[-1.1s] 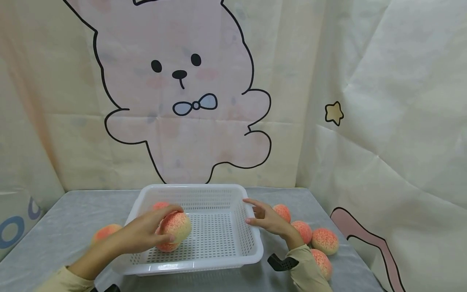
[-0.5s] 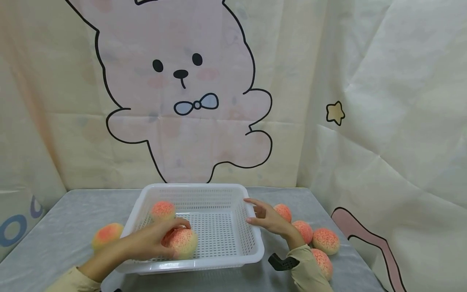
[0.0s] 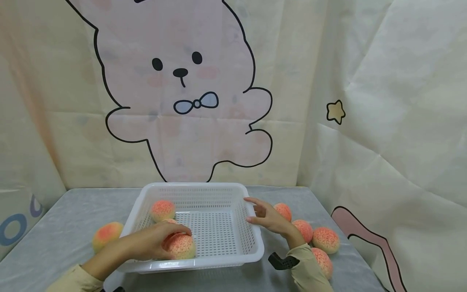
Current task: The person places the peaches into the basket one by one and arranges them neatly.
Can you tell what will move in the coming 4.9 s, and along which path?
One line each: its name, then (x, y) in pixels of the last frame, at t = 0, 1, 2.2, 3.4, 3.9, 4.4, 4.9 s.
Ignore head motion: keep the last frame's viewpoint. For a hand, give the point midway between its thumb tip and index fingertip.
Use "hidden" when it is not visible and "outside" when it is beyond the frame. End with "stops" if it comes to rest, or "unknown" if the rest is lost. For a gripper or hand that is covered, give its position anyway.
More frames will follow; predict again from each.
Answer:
left hand: (188, 249) (187, 249) (177, 230) (109, 207) (105, 220) (108, 234) (112, 235)

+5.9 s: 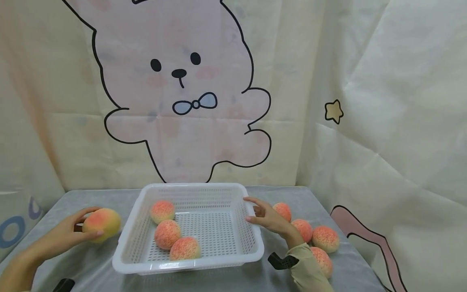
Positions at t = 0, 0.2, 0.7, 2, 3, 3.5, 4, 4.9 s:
yellow peach with red blush: (102, 225) (104, 220) (121, 204) (182, 196) (190, 205) (189, 210) (188, 213) (188, 213)
left hand: (103, 222) (104, 218) (124, 201) (185, 194) (192, 204) (191, 210) (189, 210) (177, 197)

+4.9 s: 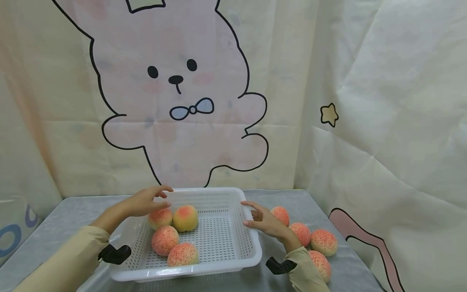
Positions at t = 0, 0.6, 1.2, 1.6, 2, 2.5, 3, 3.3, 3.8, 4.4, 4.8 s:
left hand: (174, 201) (161, 192) (144, 193) (130, 202) (137, 213) stops
right hand: (245, 214) (245, 214) (245, 214) (245, 214) (244, 214) (257, 204) (273, 203) (272, 204) (278, 214) stops

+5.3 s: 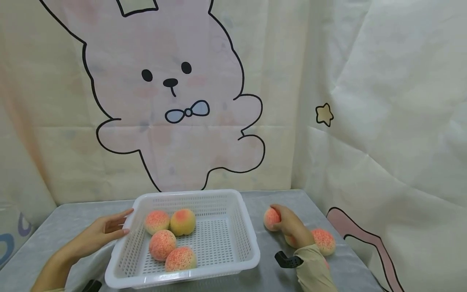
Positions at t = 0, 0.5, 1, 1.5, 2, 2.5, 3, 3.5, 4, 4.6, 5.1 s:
pink speckled peach: (273, 219) (270, 209) (254, 195) (232, 194) (212, 200) (201, 224) (196, 235) stops
right hand: (275, 218) (271, 207) (258, 193) (235, 191) (214, 198) (204, 222) (198, 233) (202, 236) (197, 235) (204, 218) (218, 210)

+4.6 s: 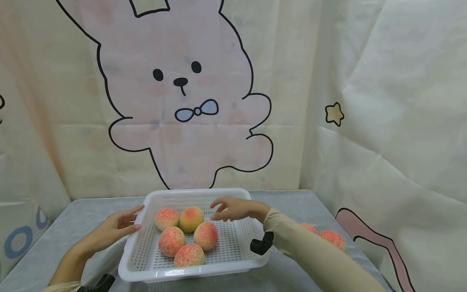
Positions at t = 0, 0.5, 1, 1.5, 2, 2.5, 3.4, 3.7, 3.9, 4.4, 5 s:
pink speckled peach: (308, 230) (308, 230) (308, 230) (308, 230) (308, 230) (308, 230) (305, 233) (305, 233) (303, 233) (302, 230) (295, 214)
right hand: (213, 216) (227, 208) (247, 205) (268, 203) (287, 205) (301, 211) (311, 232) (310, 233) (308, 233) (305, 229) (297, 213)

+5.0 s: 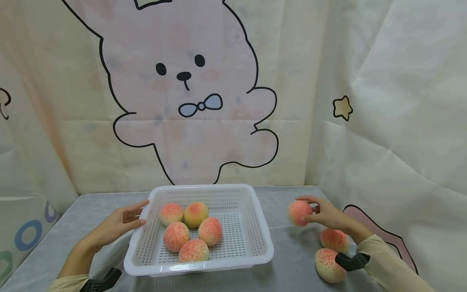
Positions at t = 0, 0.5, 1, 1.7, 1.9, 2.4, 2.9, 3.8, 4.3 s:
pink speckled peach: (300, 213) (284, 202) (262, 196) (234, 200) (229, 203) (225, 210) (224, 211) stops
right hand: (303, 210) (286, 200) (264, 193) (235, 197) (231, 200) (228, 208) (227, 211) (225, 204) (235, 198)

